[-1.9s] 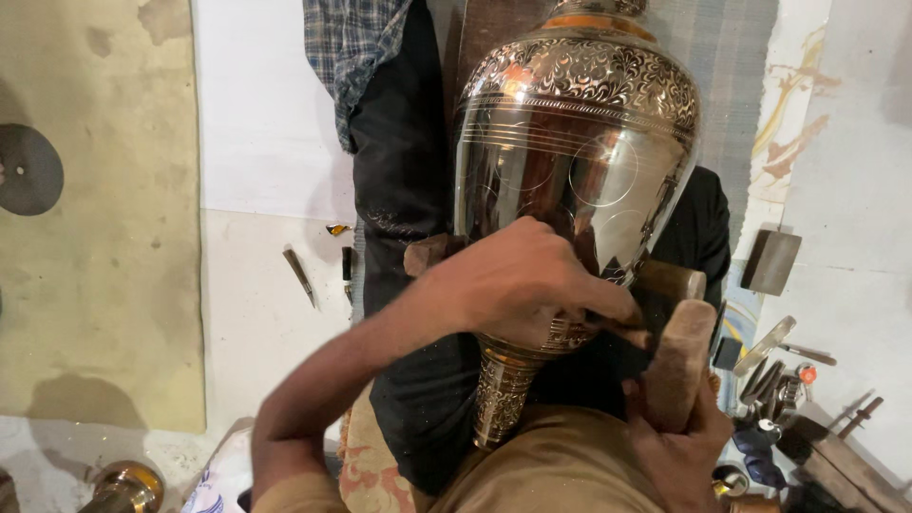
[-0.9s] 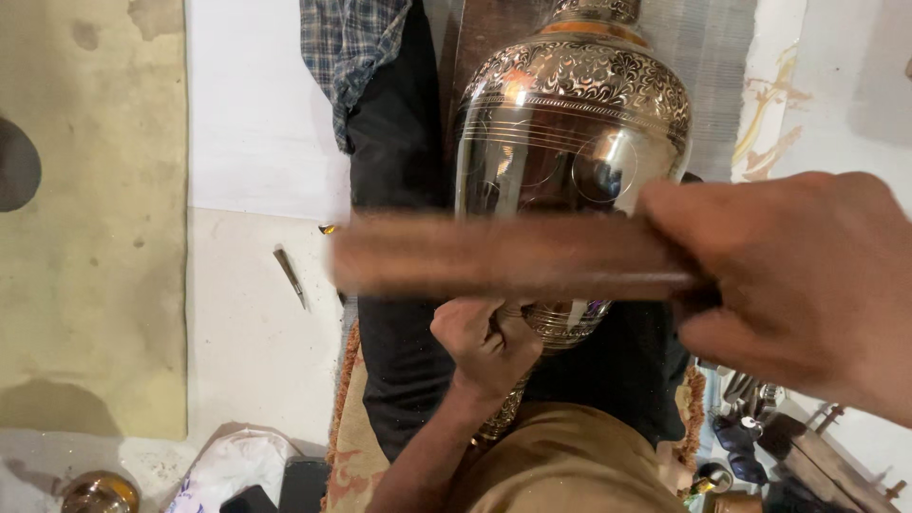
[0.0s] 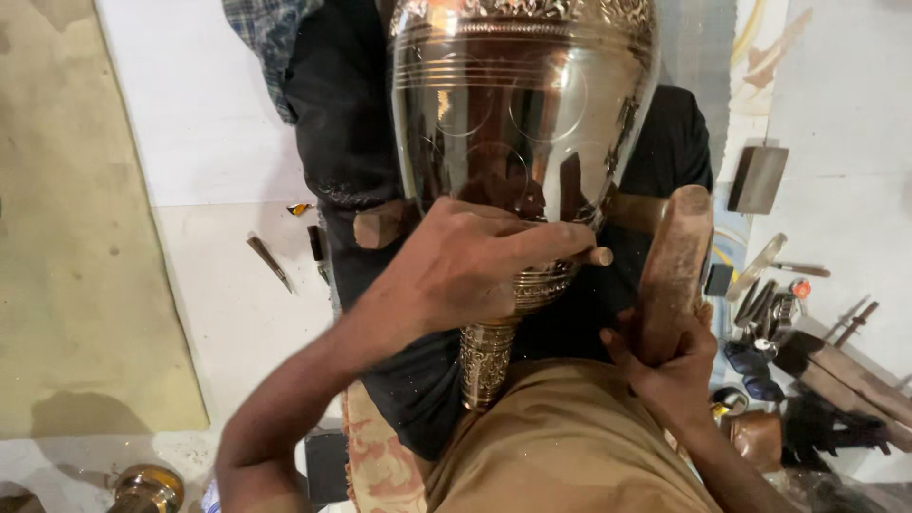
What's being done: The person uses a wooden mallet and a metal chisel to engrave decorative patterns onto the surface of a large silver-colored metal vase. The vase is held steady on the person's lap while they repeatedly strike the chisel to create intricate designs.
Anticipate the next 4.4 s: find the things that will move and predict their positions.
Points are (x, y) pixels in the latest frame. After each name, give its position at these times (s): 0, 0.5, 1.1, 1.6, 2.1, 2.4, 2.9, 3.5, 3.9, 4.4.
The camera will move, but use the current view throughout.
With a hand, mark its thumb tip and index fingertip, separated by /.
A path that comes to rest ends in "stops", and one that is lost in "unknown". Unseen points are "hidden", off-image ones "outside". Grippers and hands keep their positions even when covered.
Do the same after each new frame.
wooden mallet stick: (673, 278) (705, 322) (659, 291) (606, 200) (546, 263) (620, 176) (641, 291) (637, 325) (705, 350) (704, 294)
small metal chisel: (587, 255) (603, 288) (604, 274) (511, 256) (538, 256) (552, 256) (580, 272) (614, 292) (604, 291) (602, 270)
left hand: (508, 254)/(585, 230) (551, 244)/(635, 270) (522, 252)/(600, 257) (490, 243)/(507, 228) (506, 282)/(502, 252) (498, 269)/(531, 239) (511, 264)/(585, 267) (552, 269)/(631, 274) (557, 263)/(625, 275) (528, 267)/(607, 248)
right hand: (610, 336)/(631, 322) (623, 336)/(639, 336) (628, 331)/(655, 317) (634, 288)/(661, 257) (668, 311)/(653, 222) (690, 297)/(686, 243) (651, 334)/(669, 314) (605, 334)/(625, 330) (609, 330)/(634, 323) (652, 342)/(668, 308)

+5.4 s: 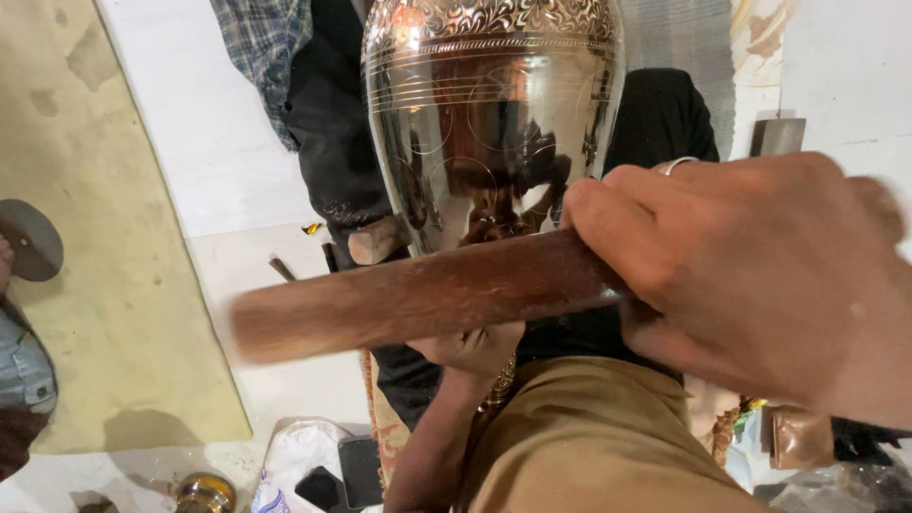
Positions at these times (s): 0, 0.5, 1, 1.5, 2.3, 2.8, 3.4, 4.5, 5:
wooden mallet stick: (499, 282) (569, 253) (625, 284) (614, 307) (620, 277) (613, 296) (585, 263) (563, 267) (574, 249)
left hand: (501, 276)/(483, 250) (486, 292)/(508, 266) (501, 275)/(581, 266) (502, 283)/(551, 281) (503, 244)/(586, 270) (517, 250)/(598, 269) (465, 278)/(485, 249) (486, 273)/(487, 255) (486, 297)/(503, 271)
right hand: (641, 313)/(593, 219) (689, 307)/(683, 247) (638, 329)/(657, 305) (618, 341)/(641, 326) (596, 327)/(620, 311) (611, 327)/(628, 323) (688, 312)/(684, 258) (667, 300)/(642, 229) (652, 305)/(646, 257)

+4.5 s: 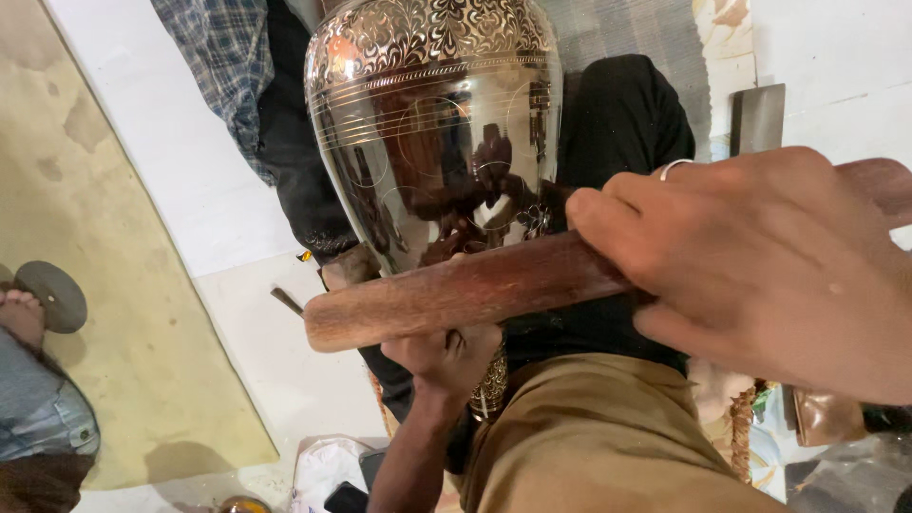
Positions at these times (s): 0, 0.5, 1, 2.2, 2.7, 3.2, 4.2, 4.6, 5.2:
wooden mallet stick: (534, 275) (551, 253) (666, 278) (683, 280) (547, 254) (501, 279) (466, 234) (576, 215) (597, 258)
small metal chisel: hidden hidden (547, 280) (551, 263) hidden hidden hidden (514, 259) (529, 250)
left hand: (463, 287)/(458, 271) (471, 309)/(482, 283) (485, 284)/(539, 264) (501, 251)/(547, 242) (461, 294)/(476, 266) (457, 287)/(450, 296) (461, 302)/(470, 276) (467, 304)/(483, 276) (478, 275)/(513, 242)
right hand: (645, 299)/(609, 229) (637, 303)/(625, 253) (626, 323)/(643, 289) (618, 313)/(636, 298) (666, 294)/(654, 234) (637, 303)/(593, 228) (623, 294)/(607, 231) (632, 305)/(628, 262) (609, 327)/(619, 301)

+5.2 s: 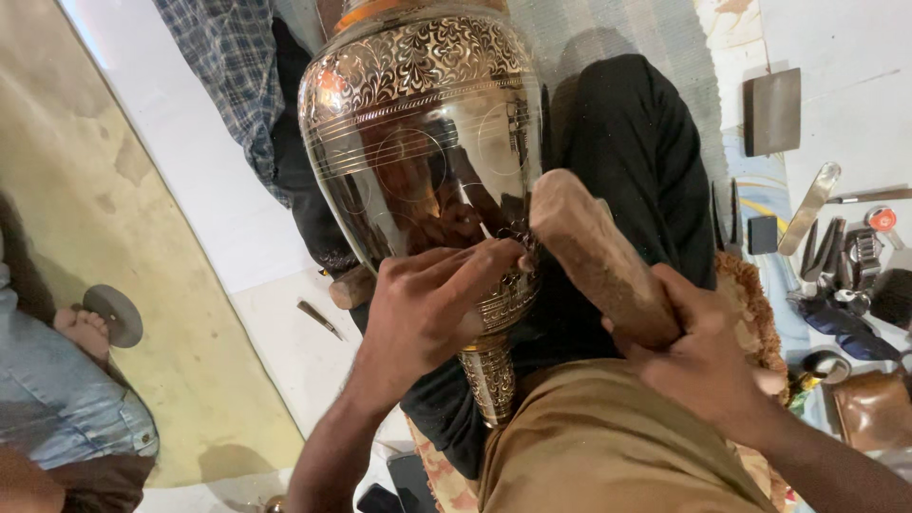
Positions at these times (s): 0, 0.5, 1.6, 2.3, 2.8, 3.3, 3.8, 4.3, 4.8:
wooden mallet stick: (606, 264) (656, 277) (541, 270) (490, 302) (503, 278) (470, 277) (535, 217) (703, 292) (564, 242)
small metal chisel: (523, 261) (547, 275) hidden hidden hidden hidden (493, 248) (545, 266) hidden
left hand: (475, 287)/(505, 255) (504, 250)/(569, 254) (450, 289)/(446, 274) (488, 296)/(473, 273) (476, 289)/(461, 264) (456, 287)/(461, 263) (454, 290)/(473, 246) (478, 253)/(549, 242) (451, 293)/(477, 255)
right hand: (620, 334)/(629, 307) (615, 329)/(632, 314) (654, 295)/(621, 234) (572, 273)/(534, 242) (588, 310)/(551, 216) (632, 276)/(599, 211) (610, 287)/(618, 256) (620, 313)/(635, 303) (657, 300)/(665, 260)

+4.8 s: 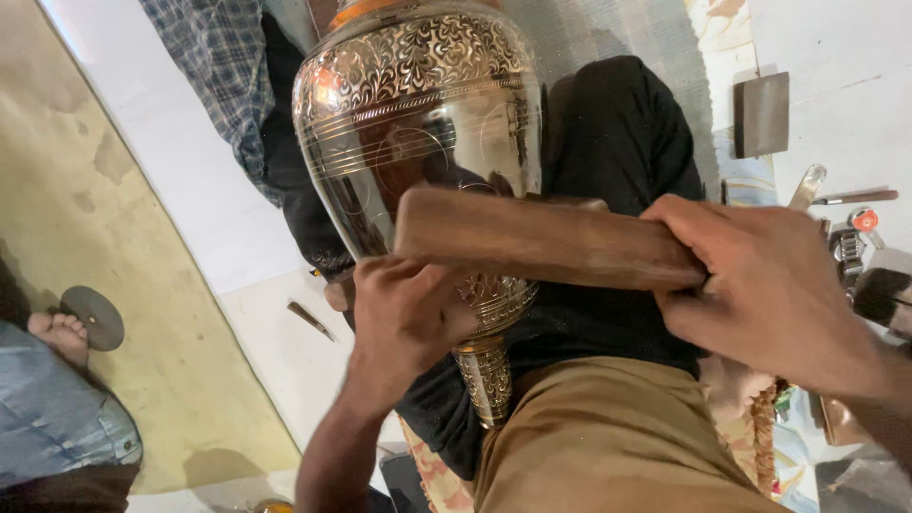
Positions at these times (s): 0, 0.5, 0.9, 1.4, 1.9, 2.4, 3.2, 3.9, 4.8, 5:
wooden mallet stick: (559, 242) (443, 301) (478, 292) (548, 269) (624, 256) (605, 187) (476, 278) (498, 258) (679, 245) (676, 251)
small metal chisel: hidden hidden hidden hidden (465, 263) (497, 259) hidden hidden (278, 287) (309, 309)
left hand: (448, 295)/(475, 257) (469, 302)/(460, 288) (472, 291)/(449, 279) (460, 302)/(465, 274) (439, 290)/(470, 241) (443, 304)/(475, 255) (433, 312)/(425, 285) (454, 276)/(435, 251) (304, 285)/(286, 275) (335, 307)/(319, 302)
right hand: (651, 298)/(658, 259) (604, 289)/(545, 206) (612, 295)/(567, 226) (653, 303)/(644, 251) (616, 327)/(628, 295) (637, 283)/(641, 240) (632, 300)/(599, 228) (599, 275)/(548, 198) (605, 318)/(618, 300) (613, 346)/(619, 306)

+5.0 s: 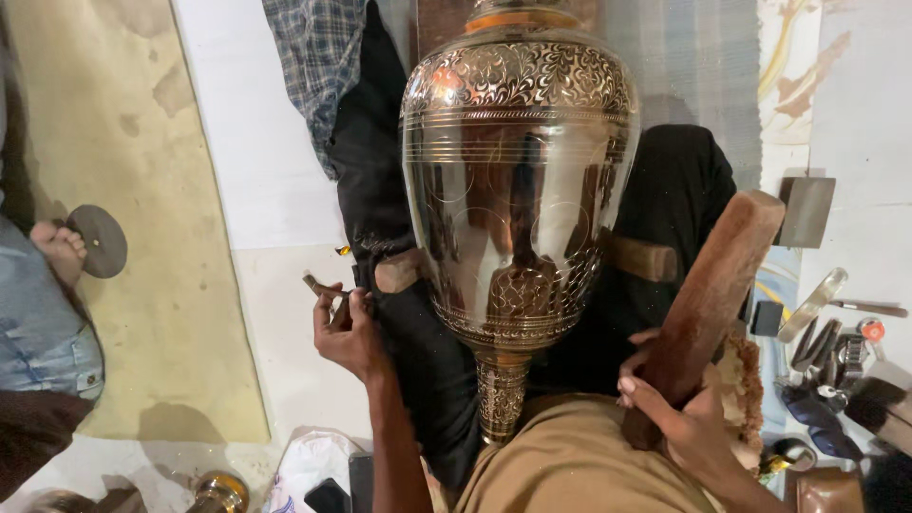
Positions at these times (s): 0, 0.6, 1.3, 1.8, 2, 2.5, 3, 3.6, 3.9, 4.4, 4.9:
wooden mallet stick: (704, 311) (632, 280) (593, 280) (599, 291) (593, 307) (680, 354) (588, 304) (585, 296) (645, 300) (614, 318) (592, 313)
small metal chisel: (331, 291) (529, 293) hidden hidden hidden (578, 313) (577, 306) (577, 297) (576, 292) (590, 309) hidden
left hand: (357, 295)/(341, 286) (502, 306)/(527, 280) (498, 314)/(516, 303) (520, 314)/(578, 273) (526, 313)/(593, 282) (522, 297)/(590, 308) (550, 319)/(594, 299) (505, 306)/(558, 273) (512, 314)/(578, 274) (540, 288)/(602, 299) (532, 297)/(586, 289)
right hand: (627, 389)/(638, 352) (590, 359)/(606, 334) (703, 365)/(706, 304) (650, 364)/(658, 321) (620, 379)/(632, 354) (594, 354)/(609, 353) (599, 366)/(619, 355) (607, 376)/(619, 354) (610, 364)/(628, 343) (591, 373)/(609, 364) (607, 367)/(627, 348)

